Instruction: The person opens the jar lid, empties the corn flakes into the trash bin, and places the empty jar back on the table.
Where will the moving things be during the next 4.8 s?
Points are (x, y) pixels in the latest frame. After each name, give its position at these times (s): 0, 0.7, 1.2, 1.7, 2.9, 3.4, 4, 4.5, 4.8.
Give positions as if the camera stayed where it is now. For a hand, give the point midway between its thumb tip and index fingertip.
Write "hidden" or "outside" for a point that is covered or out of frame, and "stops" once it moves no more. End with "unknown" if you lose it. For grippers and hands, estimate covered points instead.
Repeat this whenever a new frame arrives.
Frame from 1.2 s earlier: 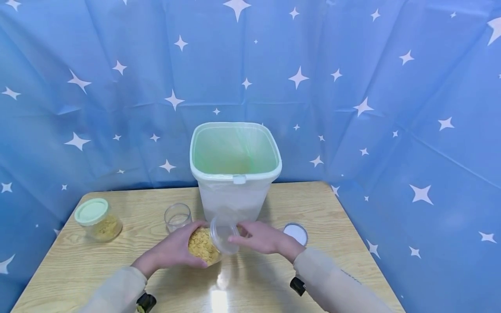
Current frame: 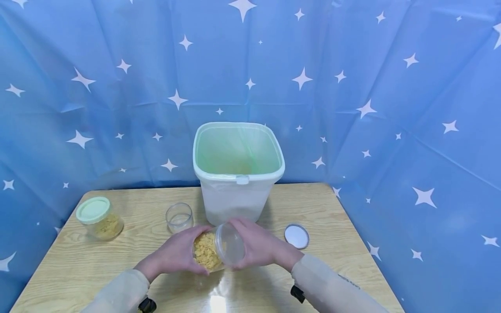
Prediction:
right hand: (232, 246) (234, 235) (234, 240) (238, 232) (233, 233) (235, 231) (233, 241) stops

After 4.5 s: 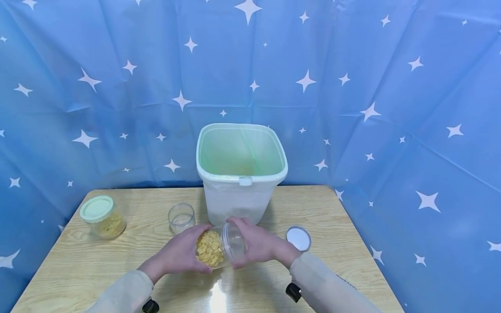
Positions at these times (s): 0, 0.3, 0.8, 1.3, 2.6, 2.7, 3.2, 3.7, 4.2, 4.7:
translucent round jar lid: (233, 242) (234, 242) (232, 239) (233, 240) (250, 237) (254, 237) (268, 240) stops
right hand: (235, 243) (236, 243) (239, 232) (234, 239) (252, 237) (256, 237) (272, 239) (275, 238) (279, 242) (277, 245)

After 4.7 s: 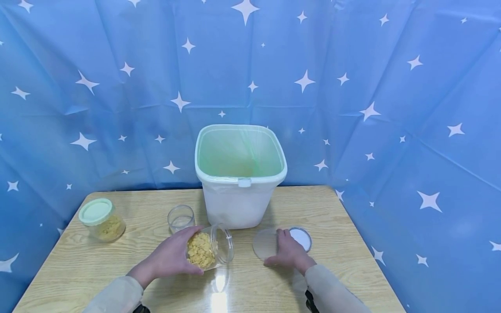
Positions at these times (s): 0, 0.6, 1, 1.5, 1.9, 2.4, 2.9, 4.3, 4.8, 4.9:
clear plastic corn flakes jar: (209, 248) (207, 248) (204, 246) (192, 234) (178, 221) (162, 196) (164, 167) (192, 139) (197, 139) (198, 139)
left hand: (209, 249) (207, 249) (203, 247) (193, 237) (178, 223) (164, 199) (165, 169) (192, 138) (197, 137) (198, 137)
right hand: (277, 246) (277, 248) (279, 238) (291, 215) (298, 193) (298, 174) (289, 174) (284, 175) stops

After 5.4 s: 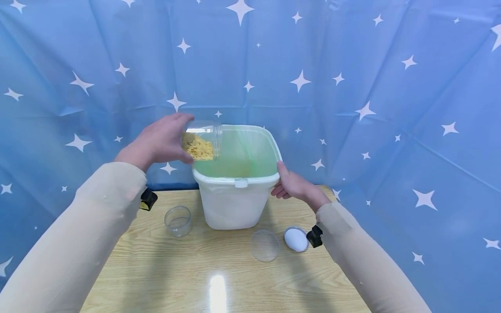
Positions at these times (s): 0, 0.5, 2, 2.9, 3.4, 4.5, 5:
clear plastic corn flakes jar: (201, 141) (202, 141) (207, 137) (209, 139) (211, 140) stops

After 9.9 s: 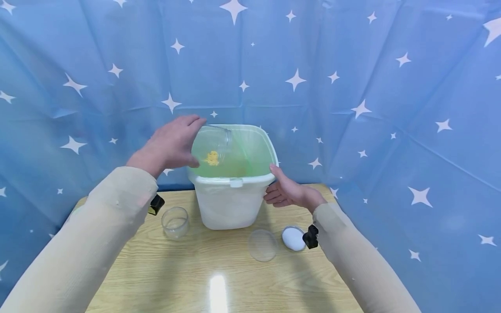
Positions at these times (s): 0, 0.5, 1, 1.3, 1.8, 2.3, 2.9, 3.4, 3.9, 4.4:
clear plastic corn flakes jar: (211, 145) (212, 144) (212, 144) (213, 145) (213, 142) (213, 144) (203, 145) (194, 144) (178, 145) (157, 156)
left hand: (208, 140) (209, 141) (208, 140) (210, 139) (208, 139) (209, 141) (201, 142) (194, 142) (178, 145) (157, 159)

